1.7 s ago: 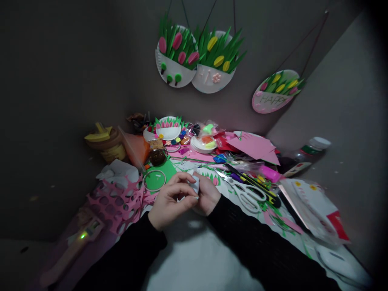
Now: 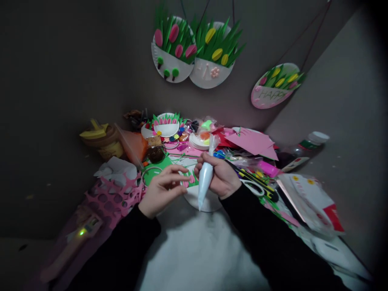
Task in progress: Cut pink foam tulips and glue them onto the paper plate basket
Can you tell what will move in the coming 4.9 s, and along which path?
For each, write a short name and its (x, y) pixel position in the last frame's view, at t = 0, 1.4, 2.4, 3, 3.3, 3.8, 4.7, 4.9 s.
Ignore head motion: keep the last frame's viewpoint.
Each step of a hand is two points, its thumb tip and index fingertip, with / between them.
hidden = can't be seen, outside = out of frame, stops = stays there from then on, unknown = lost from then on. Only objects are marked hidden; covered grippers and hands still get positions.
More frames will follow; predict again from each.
light blue piping bag: (206, 178) (198, 181) (197, 182) stops
right hand: (200, 152)/(203, 154) (203, 155)/(200, 177) stops

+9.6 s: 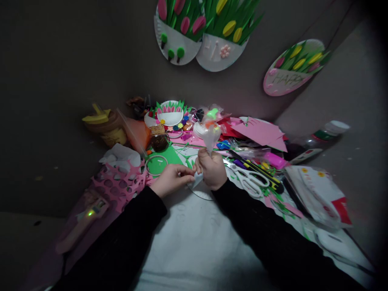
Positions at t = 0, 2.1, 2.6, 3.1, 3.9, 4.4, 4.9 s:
light blue piping bag: (199, 175) hidden (194, 137) (260, 168) (204, 157) (198, 157) (225, 158)
white and red plastic packet with yellow flowers: (318, 196) (318, 196) (318, 196) (318, 196) (320, 180) (308, 181) (316, 192)
left hand: (195, 179)/(197, 178) (167, 151)/(165, 159) (152, 147)/(151, 156) (161, 149)/(158, 158) (219, 165)/(212, 158) (212, 162)/(205, 158) (210, 159)/(210, 147)

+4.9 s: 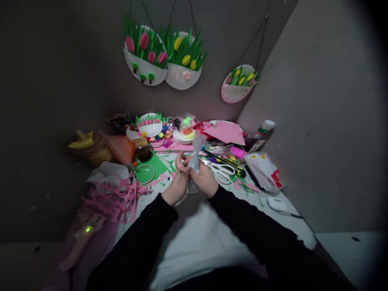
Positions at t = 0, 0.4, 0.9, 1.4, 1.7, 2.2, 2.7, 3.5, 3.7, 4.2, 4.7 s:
light blue piping bag: (195, 161) (190, 168) (188, 174) stops
left hand: (183, 164)/(185, 154) (189, 178)/(188, 148) (186, 182)/(190, 153) stops
right hand: (185, 168)/(182, 163) (187, 151)/(187, 161) (191, 147)/(192, 165) (190, 148)/(192, 166) stops

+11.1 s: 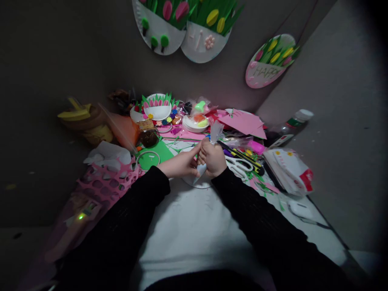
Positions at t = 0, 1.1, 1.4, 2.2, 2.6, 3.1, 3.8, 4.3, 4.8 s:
light blue piping bag: (202, 168) (202, 168) (202, 169) (277, 130) (238, 148) (208, 166) (222, 169) (219, 165) (232, 179)
left hand: (200, 176)/(205, 143) (201, 176)/(205, 142) (201, 177)/(205, 143) (172, 123)/(169, 115) (212, 144)/(212, 141) (217, 147)/(211, 157) (226, 154)/(222, 166) (223, 151)/(224, 164) (230, 164)/(228, 173)
right hand: (202, 134)/(207, 154) (202, 134)/(207, 154) (202, 134)/(206, 154) (352, 100)/(286, 122) (255, 122)/(220, 136) (221, 134)/(204, 143) (232, 126)/(224, 141) (233, 127)/(224, 132) (241, 145)/(235, 155)

